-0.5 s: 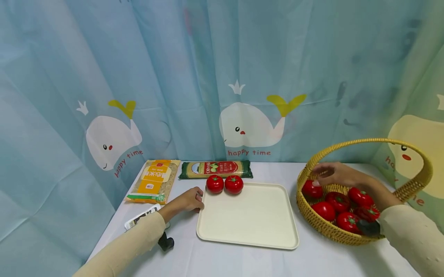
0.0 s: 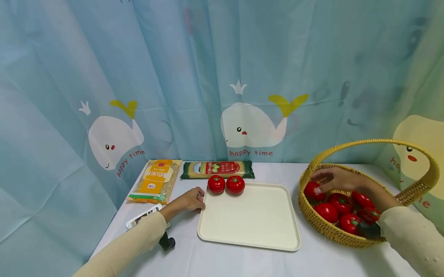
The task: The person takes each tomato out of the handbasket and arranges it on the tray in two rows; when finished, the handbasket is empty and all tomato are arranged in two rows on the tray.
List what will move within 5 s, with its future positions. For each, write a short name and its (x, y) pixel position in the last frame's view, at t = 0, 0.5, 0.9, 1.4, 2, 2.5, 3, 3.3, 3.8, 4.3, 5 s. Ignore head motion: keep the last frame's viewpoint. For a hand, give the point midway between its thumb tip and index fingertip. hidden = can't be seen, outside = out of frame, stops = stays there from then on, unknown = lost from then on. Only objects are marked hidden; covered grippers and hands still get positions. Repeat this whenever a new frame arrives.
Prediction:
red tomato: (314, 192) (314, 191) (314, 190) (315, 184) (318, 184) (320, 192) (304, 205) (293, 207) (281, 206) (275, 201) (269, 199)
right hand: (323, 184) (321, 188) (321, 188) (324, 182) (327, 181) (329, 188) (314, 203) (301, 205) (289, 205) (279, 202) (272, 199)

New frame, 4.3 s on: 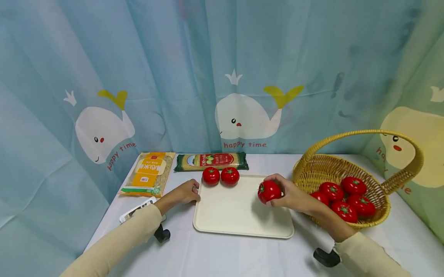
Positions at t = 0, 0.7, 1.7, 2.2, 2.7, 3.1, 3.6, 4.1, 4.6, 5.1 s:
red tomato: (270, 192) (264, 190) (261, 187) (258, 184) (255, 181) (256, 178) (253, 178) (251, 177) stops
right hand: (274, 193) (267, 190) (266, 186) (263, 181) (261, 177) (261, 177) (259, 176) stops

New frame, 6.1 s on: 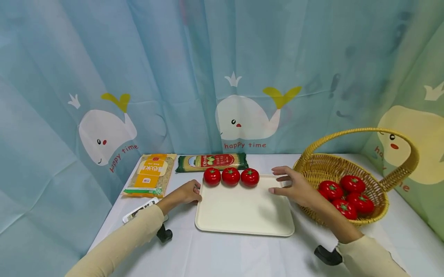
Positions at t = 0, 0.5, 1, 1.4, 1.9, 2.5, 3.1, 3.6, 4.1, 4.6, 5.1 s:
red tomato: (352, 185) (352, 185) (352, 185) (347, 180) (330, 173) (336, 174) (337, 174) (336, 174) (332, 175) stops
right hand: (280, 179) (323, 175) (352, 170) (350, 169) (343, 168) (347, 165) (346, 164) (343, 165) (342, 167) (341, 169) (340, 170)

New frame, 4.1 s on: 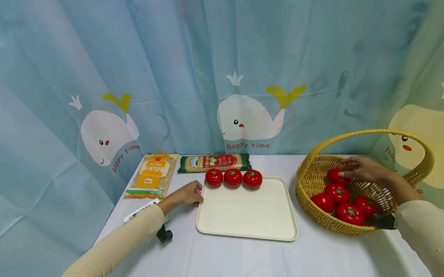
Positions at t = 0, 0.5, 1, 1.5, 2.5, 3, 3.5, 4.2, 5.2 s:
red tomato: (339, 178) (336, 177) (336, 177) (335, 176) (340, 174) (339, 174) (341, 172) (338, 178) (321, 198)
right hand: (349, 169) (349, 171) (347, 172) (345, 172) (347, 172) (347, 172) (350, 170) (347, 174) (329, 195)

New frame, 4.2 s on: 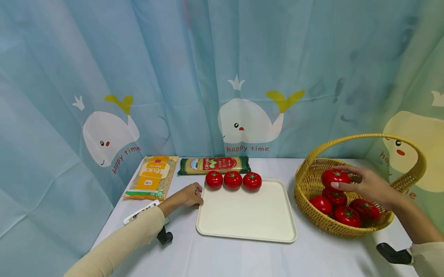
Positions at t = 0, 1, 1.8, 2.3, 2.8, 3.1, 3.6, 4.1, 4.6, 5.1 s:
red tomato: (336, 180) (321, 199) (286, 198) (274, 193) (272, 188) (272, 187) (272, 185) stops
right hand: (344, 177) (327, 197) (293, 195) (282, 189) (279, 184) (280, 184) (281, 183) stops

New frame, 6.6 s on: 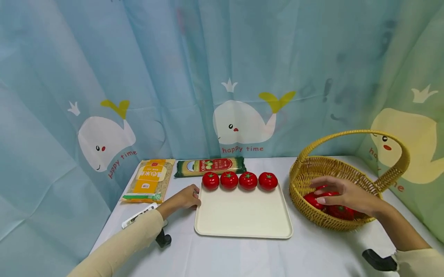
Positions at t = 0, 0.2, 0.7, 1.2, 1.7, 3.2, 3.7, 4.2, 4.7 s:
red tomato: (327, 192) (327, 192) (325, 188) (318, 179) (318, 179) (318, 179) (318, 179) (317, 176) (320, 172)
right hand: (323, 193) (330, 190) (329, 183) (324, 178) (329, 171) (327, 176) (326, 177) (324, 175) (327, 171)

